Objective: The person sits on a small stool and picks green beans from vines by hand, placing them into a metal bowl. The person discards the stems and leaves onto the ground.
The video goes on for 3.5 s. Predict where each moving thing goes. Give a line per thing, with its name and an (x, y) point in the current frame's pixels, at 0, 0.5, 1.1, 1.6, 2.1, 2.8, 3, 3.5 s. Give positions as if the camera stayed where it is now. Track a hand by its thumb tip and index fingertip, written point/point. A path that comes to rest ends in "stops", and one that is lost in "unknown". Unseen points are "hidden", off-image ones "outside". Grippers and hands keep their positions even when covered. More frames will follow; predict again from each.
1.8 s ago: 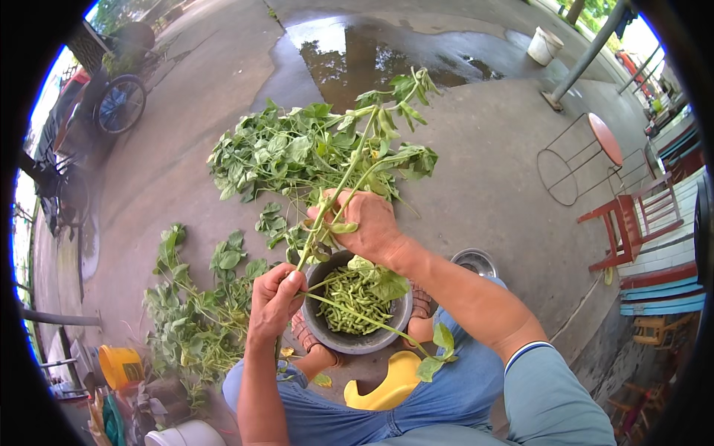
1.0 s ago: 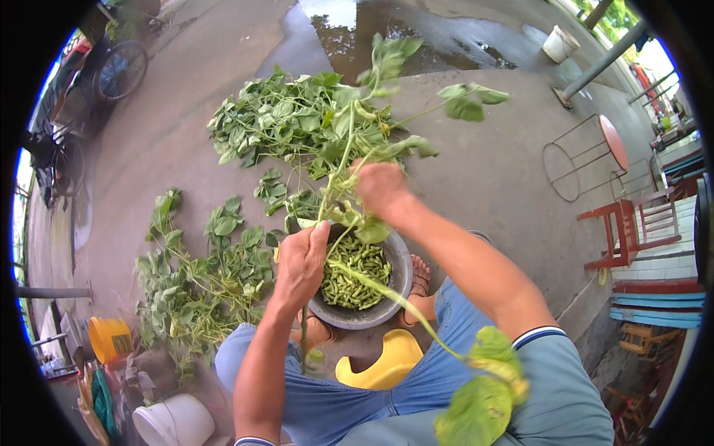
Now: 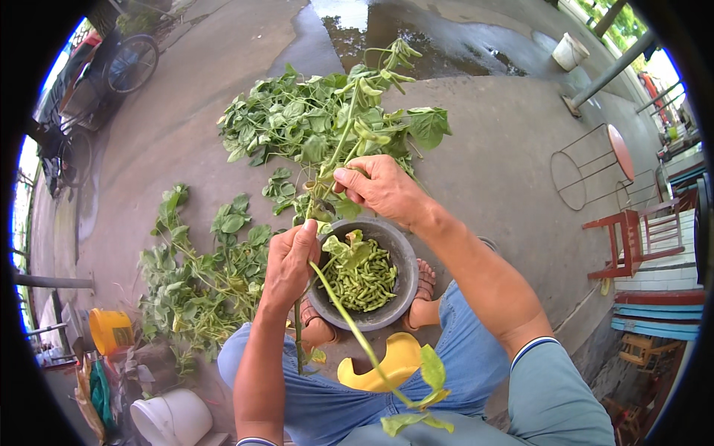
long leafy soybean stalk: (326, 178) (323, 179) (309, 183) (311, 186) (295, 174) (350, 176) (357, 171) (345, 174)
left hand: (308, 219)/(308, 257) (301, 219)/(301, 256) (299, 229)/(296, 263) (312, 224)/(309, 251) (294, 224)/(294, 252) (325, 238)/(303, 260) (331, 241)/(310, 257) (330, 222)/(314, 186)
right hand: (336, 175)/(339, 194) (325, 196)/(329, 192) (388, 160)/(390, 169) (316, 220)/(332, 225) (377, 178)/(386, 182) (357, 152)/(359, 149) (373, 142)/(368, 144) (342, 181)/(351, 189)

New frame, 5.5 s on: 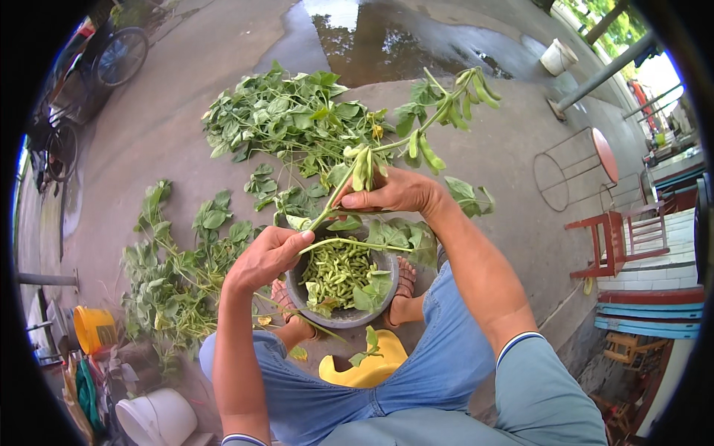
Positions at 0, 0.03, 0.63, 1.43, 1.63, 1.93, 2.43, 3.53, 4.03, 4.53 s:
long leafy soybean stalk: (332, 203) (332, 203) (318, 194) (295, 163) (309, 166) (313, 177) (309, 189) (294, 232) (286, 215) (309, 232)
left hand: (312, 233)/(288, 264) (311, 232)/(288, 263) (302, 220)/(288, 244) (276, 209)/(260, 234) (287, 215)/(270, 239) (288, 218)/(272, 223) (301, 219)/(292, 226) (301, 229)/(291, 239) (291, 221)/(282, 229) (318, 236)/(306, 244)
right hand: (341, 204)/(336, 204) (340, 202)/(336, 201) (351, 176)/(350, 180) (340, 149)/(339, 145) (337, 150)/(329, 135) (324, 172)/(320, 180) (316, 198)/(313, 203) (348, 211)/(353, 213) (326, 193)/(337, 198) (319, 209)/(335, 205)

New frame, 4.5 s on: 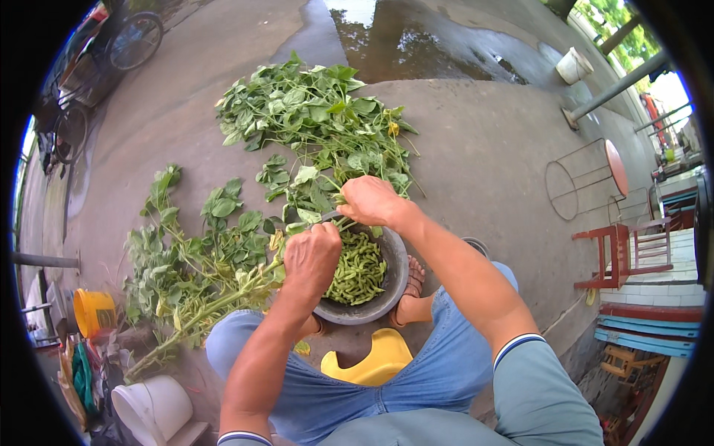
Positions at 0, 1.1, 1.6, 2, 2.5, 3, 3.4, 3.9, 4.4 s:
long leafy soybean stalk: (324, 226) (283, 169) (321, 188) (320, 196) (295, 187) (312, 181) (338, 192) (341, 192) (342, 188)
left hand: (332, 231)/(320, 238) (269, 196)/(259, 219) (300, 203)/(289, 178) (316, 208)/(300, 220) (289, 199)/(274, 223) (292, 208)/(266, 240) (307, 220)/(275, 247) (309, 217)/(280, 243) (312, 220)/(282, 248)
right hand: (335, 204)/(351, 200) (361, 150)/(358, 159) (334, 191)/(332, 205) (321, 202)/(333, 201) (365, 209)/(369, 210) (376, 163)/(373, 165) (376, 168)/(368, 133) (373, 165)/(376, 159) (372, 156)/(363, 148)

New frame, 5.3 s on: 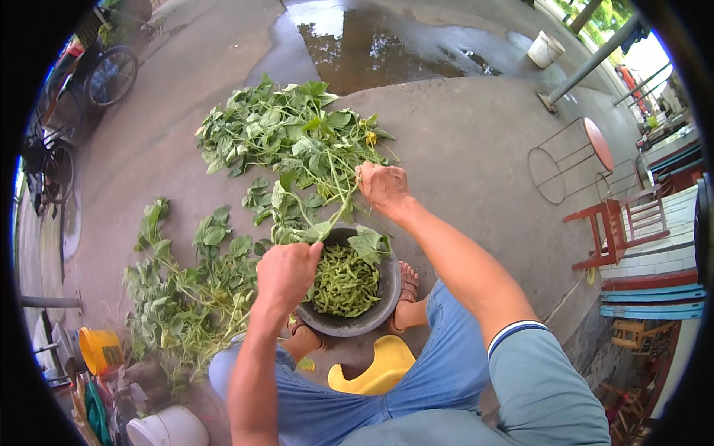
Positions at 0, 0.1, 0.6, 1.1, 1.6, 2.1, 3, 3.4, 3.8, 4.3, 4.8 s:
long leafy soybean stalk: (329, 226) (332, 244) (289, 201) (320, 211) (320, 215) (329, 224) (317, 217) (259, 214) (203, 187) (227, 233) (259, 142)
left hand: (317, 248)/(300, 267) (308, 258)/(291, 277) (271, 227)/(251, 262) (296, 242)/(271, 273) (292, 243)/(269, 268) (304, 246)/(283, 269) (304, 236)/(286, 258) (262, 224)/(251, 246) (195, 211)/(208, 245) (111, 262)/(133, 262) (182, 357)/(187, 353)
right hand: (361, 172)/(369, 177) (404, 173)/(409, 181) (363, 276)/(375, 265) (347, 168)/(325, 194) (347, 194)/(348, 197) (394, 182)/(394, 182) (333, 208)/(340, 209) (363, 230)/(372, 240) (309, 293)/(301, 258) (309, 283)/(310, 272) (405, 104)/(405, 117)

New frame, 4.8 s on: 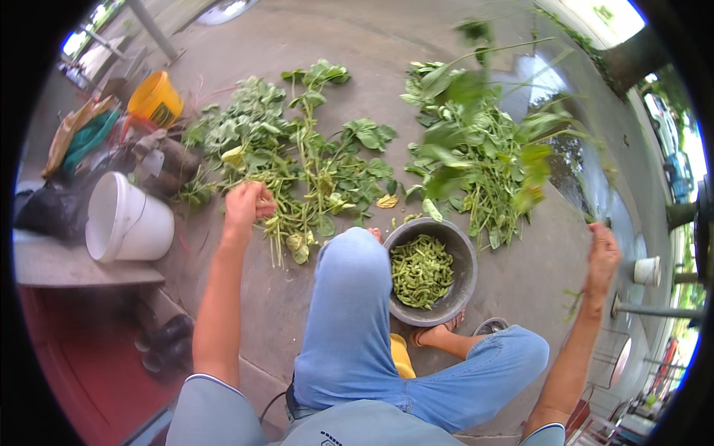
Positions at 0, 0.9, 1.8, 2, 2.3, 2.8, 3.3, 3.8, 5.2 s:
branched soybean stalk with pod clusters: (316, 156) (318, 164) (274, 134) (249, 71) (253, 75) (300, 118) hidden outside (525, 197)
left hand: (261, 184)/(267, 187) (331, 230)/(322, 228) (219, 179)/(215, 201) (148, 148)/(157, 187) (149, 177)/(164, 210) (209, 178)/(201, 200) unknown
right hand: (598, 226)/(590, 230) (494, 285)/(493, 280) (490, 268)/(489, 262) (496, 271)/(495, 267) (494, 272)/(493, 268) (490, 268)/(488, 264) (486, 266)/(484, 260) (487, 268)/(484, 265) (566, 224)/(564, 226)

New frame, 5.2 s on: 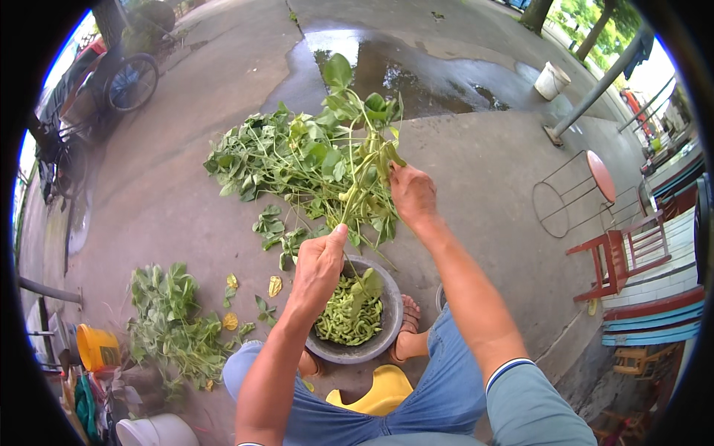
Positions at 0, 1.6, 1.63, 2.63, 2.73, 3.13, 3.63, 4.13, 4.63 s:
branched soybean stalk with pod clusters: (357, 178) (343, 184) (345, 186) (299, 173) (293, 172) (321, 177) (344, 206) (338, 195) (333, 188)
left hand: (338, 226)/(331, 265) (321, 248)/(318, 283) (323, 248)/(320, 282) (269, 234)/(274, 256) (266, 233)/(274, 261) (288, 243)/(287, 275) (303, 246)/(306, 279) (313, 251)/(316, 251) (305, 256)/(309, 245)
right hand: (398, 169)/(401, 170) (340, 214)/(350, 206) (340, 215)/(351, 208) (326, 303)/(337, 295) (315, 309)/(335, 323) (313, 214)/(307, 209) (314, 252)/(314, 245) (341, 327)/(350, 316) (335, 205)/(340, 183)

